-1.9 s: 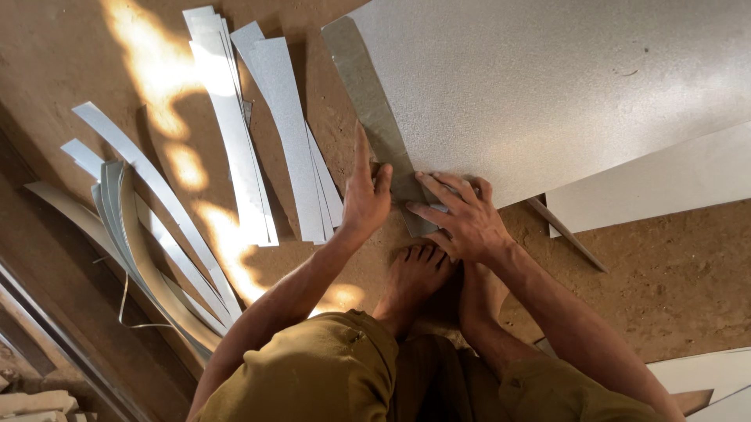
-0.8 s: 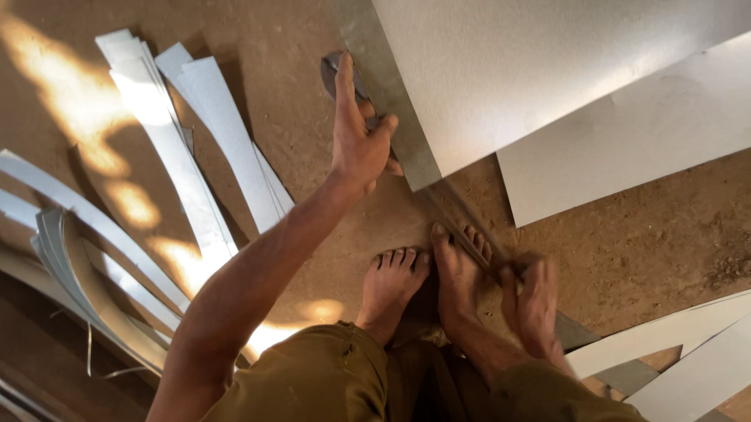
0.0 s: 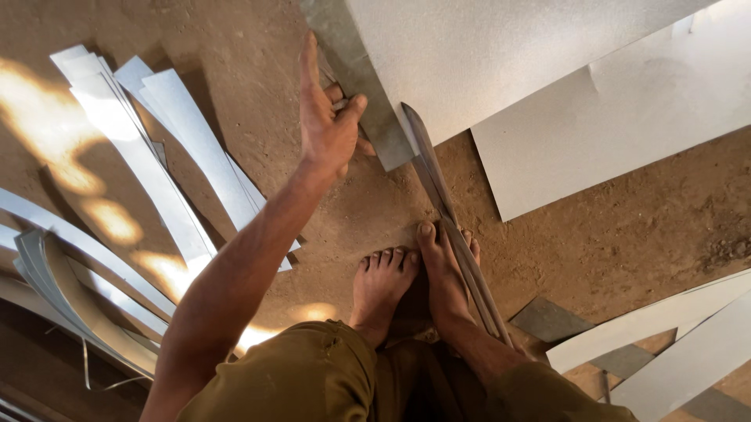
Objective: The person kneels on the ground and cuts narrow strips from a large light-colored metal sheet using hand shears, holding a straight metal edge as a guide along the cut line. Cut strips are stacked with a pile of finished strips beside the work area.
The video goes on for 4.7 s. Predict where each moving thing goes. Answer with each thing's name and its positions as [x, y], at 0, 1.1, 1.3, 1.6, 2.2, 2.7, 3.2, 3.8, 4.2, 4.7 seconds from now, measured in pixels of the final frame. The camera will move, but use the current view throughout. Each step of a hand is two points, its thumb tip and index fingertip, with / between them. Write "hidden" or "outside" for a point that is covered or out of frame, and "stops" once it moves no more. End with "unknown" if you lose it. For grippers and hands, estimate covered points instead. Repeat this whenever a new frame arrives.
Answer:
large silver metal sheet: [505, 41] [499, 45] [502, 55] [497, 44] [494, 64] [484, 61] [489, 67] [493, 74] [522, 54] [518, 46]
dark grey metal guide strip: [356, 68] [347, 68] [350, 82] [339, 75] [349, 95] [337, 70] [345, 92] [353, 111] [213, 114] [210, 138]
long iron hand shears: [447, 219] [441, 213] [437, 207] [436, 207] [433, 197] [430, 194] [419, 187] [409, 167] [395, 179] [474, 223]
narrow silver metal strip: hidden hidden hidden hidden hidden [418, 201] [429, 222] [435, 234] [284, 249] [218, 172]
left hand: [364, 101]/[308, 31] [367, 108]/[308, 45] [374, 136]/[317, 82] [372, 135]/[315, 82] [366, 141]/[309, 84] [348, 108]/[298, 62] [355, 131]/[303, 84] [363, 140]/[312, 97] [238, 167]/[190, 116] [244, 183]/[195, 162]
right hand: [423, 240]/[438, 231] [426, 250]/[430, 233] [428, 243]/[430, 234] [430, 244]/[425, 231] [424, 239]/[431, 229] [479, 300]/[486, 291] [480, 298]/[488, 290] [470, 271]/[480, 274] [468, 296]/[484, 283] [456, 177]/[463, 204]

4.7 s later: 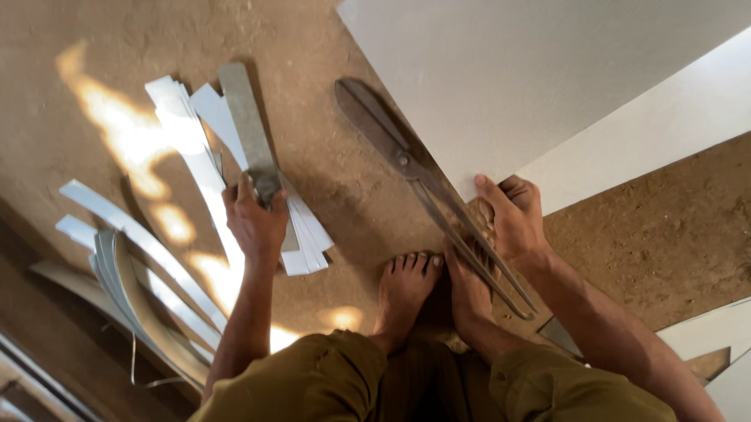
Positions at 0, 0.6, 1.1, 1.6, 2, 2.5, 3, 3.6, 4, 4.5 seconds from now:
large silver metal sheet: [528, 64] [501, 87] [490, 89] [489, 85] [506, 87] [516, 56] [520, 68] [512, 70] [513, 73] [505, 68]
dark grey metal guide strip: [257, 155] [343, 165] [352, 155] [355, 152] [368, 131] [383, 69] [385, 93] [381, 90] [375, 102] [366, 96]
long iron hand shears: [422, 184] [422, 184] [422, 184] [422, 184] [465, 226] [459, 208] [468, 223] [471, 226] [458, 218] [452, 211]
left hand: [283, 195]/[243, 176] [365, 195]/[330, 165] [381, 201]/[337, 166] [385, 204]/[342, 164] [387, 178]/[335, 125] [379, 89]/[329, 24] [386, 124]/[344, 63] [388, 125]/[343, 66] [396, 148]/[346, 98] [395, 151]/[345, 107]
right hand: [476, 183]/[484, 208] [421, 267]/[403, 215] [419, 253]/[400, 225] [428, 251]/[411, 218] [529, 274]/[540, 263] [447, 249]/[456, 231] [443, 239]/[452, 242] [449, 256]/[453, 236] [453, 260]/[452, 242] [459, 259]/[451, 236]

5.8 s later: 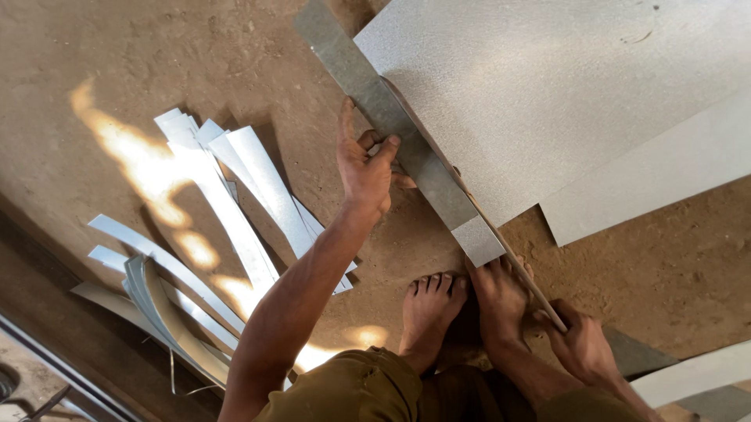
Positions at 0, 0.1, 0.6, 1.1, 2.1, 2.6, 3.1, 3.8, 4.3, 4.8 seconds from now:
large silver metal sheet: [552, 82] [557, 82] [555, 85] [569, 73] [569, 73] [554, 50] [523, 104] [508, 116] [528, 99] [572, 52]
dark grey metal guide strip: [390, 115] [391, 114] [400, 137] [392, 146] [280, 183] [283, 189] [358, 199] [366, 185] [378, 153] [404, 89]
long iron hand shears: [472, 199] [474, 198] [461, 181] [464, 175] [455, 202] [548, 231] [548, 231] [548, 231] [504, 231] [487, 241]
narrow silver metal strip: [478, 240] [480, 240] [490, 256] [457, 278] [315, 290] [281, 218] stops
left hand: [397, 142]/[345, 103] [397, 137]/[346, 99] [406, 154]/[356, 120] [392, 164]/[352, 125] [308, 211]/[265, 197] [291, 211]/[288, 204] [371, 222]/[328, 191] [400, 229]/[353, 199] [409, 207]/[354, 161] [403, 114]/[348, 52]
right hand: [539, 315]/[547, 316] [548, 311]/[549, 308] [535, 293]/[544, 295] [535, 284]/[542, 288] [560, 235]/[563, 227] [551, 176]/[553, 190] [473, 267]/[476, 275] [438, 275]/[417, 253] [582, 246]/[603, 234] [481, 253]/[507, 247]

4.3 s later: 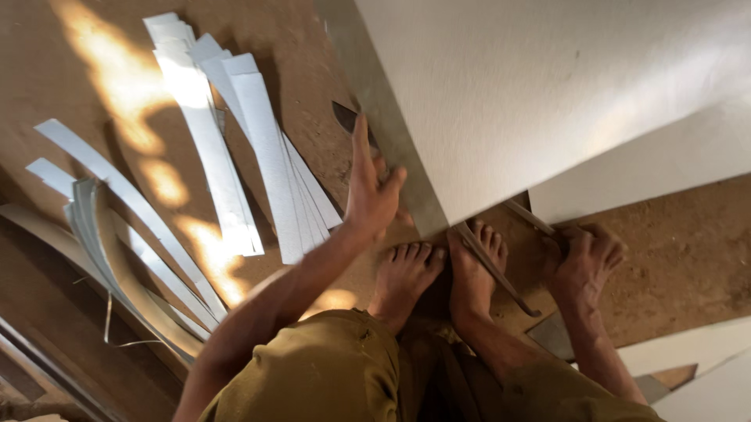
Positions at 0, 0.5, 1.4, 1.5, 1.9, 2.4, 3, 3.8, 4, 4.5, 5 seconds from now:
large silver metal sheet: [540, 76] [582, 44] [574, 49] [573, 50] [563, 51] [556, 66] [535, 63] [538, 67] [539, 67] [541, 69] [540, 77]
dark grey metal guide strip: [381, 111] [420, 51] [418, 68] [418, 68] [412, 63] [397, 81] [395, 80] [386, 57] [386, 58] [382, 50] [385, 71]
long iron hand shears: [481, 217] [474, 215] [485, 210] [487, 208] [488, 211] [486, 201] [486, 199] [487, 180] [484, 183] [474, 184] [468, 168]
narrow silver metal strip: hidden hidden hidden hidden hidden hidden hidden [452, 194] [452, 193] [452, 193] [459, 208]
left hand: [401, 173]/[355, 115] [413, 77]/outside [415, 99]/[382, 19] [416, 100]/[383, 21] [411, 107]/[377, 33] [419, 140]/[374, 79] [413, 145]/[369, 90] [398, 109]/[359, 64] [396, 108]/[356, 61] [399, 108]/[349, 59] [402, 123]/[356, 75]
right hand: [548, 240]/[569, 230] [463, 227]/[484, 229] [453, 245]/[457, 235] [455, 247]/[454, 224] [455, 253]/[454, 226] [454, 248]/[455, 233] [450, 246]/[453, 232] [457, 253]/[455, 228] [458, 260]/[458, 234] [504, 316]/[501, 313] [496, 304]/[497, 303]

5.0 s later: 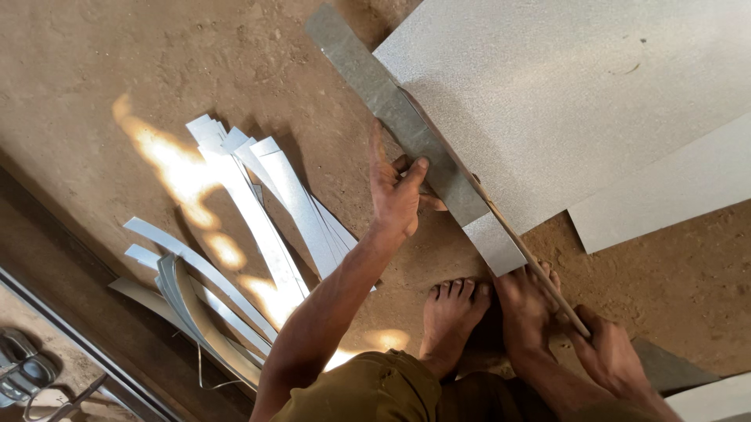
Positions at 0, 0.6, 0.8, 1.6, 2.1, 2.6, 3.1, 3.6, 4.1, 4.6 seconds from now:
large silver metal sheet: [563, 94] [576, 95] [580, 91] [598, 73] [538, 89] [548, 97] [543, 101] [572, 95] [570, 81] [575, 82]
dark grey metal guide strip: [399, 115] [410, 134] [410, 130] [287, 180] [310, 182] [387, 175] [387, 173] [407, 149] [424, 106] [425, 111]
long iron hand shears: [493, 209] [480, 218] [484, 229] [469, 358] [469, 358] [469, 358] [469, 358] [510, 264] [509, 281] [514, 279]
narrow silver metal strip: [494, 244] [502, 254] [502, 249] [335, 296] [303, 224] stops
left hand: [424, 162]/[373, 123] [429, 174]/[380, 140] [428, 170]/[381, 137] [475, 273]/[470, 261] [327, 217]/[324, 211] [411, 221]/[367, 183] [420, 221]/[369, 188] [430, 200]/[377, 153] [419, 128]/[365, 69] [427, 141]/[375, 86]
right hand: [563, 325]/[565, 322] [553, 296]/[564, 299] [553, 289]/[561, 295] [558, 224]/[550, 227] [486, 269]/[488, 282] [457, 270]/[437, 238] [462, 270]/[439, 246] [602, 280]/[625, 271] [538, 296]/[562, 287] [487, 266]/[516, 250]

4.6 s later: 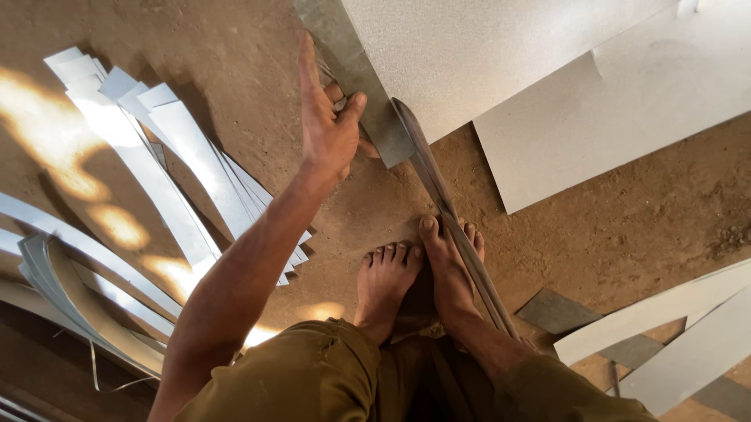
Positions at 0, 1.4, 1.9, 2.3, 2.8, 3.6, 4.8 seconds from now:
large silver metal sheet: [499, 47] [495, 28] [504, 24] [486, 28] [480, 38] [482, 55] [503, 47]
dark grey metal guide strip: [356, 68] [339, 73] [331, 69] [338, 86] [313, 51] [336, 93] [210, 140]
long iron hand shears: [447, 215] [442, 195] [434, 188] [431, 189] [428, 187] [413, 169] [308, 82]
narrow silver metal strip: hidden hidden hidden hidden [405, 186] [435, 229] [264, 263]
left hand: [358, 102]/[300, 34] [367, 127]/[309, 76] [365, 125]/[308, 76] [365, 143]/[306, 99] [335, 93]/[274, 49] [354, 131]/[296, 90] [229, 190]/[202, 175]
right hand: [418, 233]/[445, 218] [426, 235]/[434, 231] [431, 238]/[431, 229] [428, 231]/[434, 226] [473, 272]/[481, 273] [486, 282]/[490, 267] [429, 201]/[433, 228]

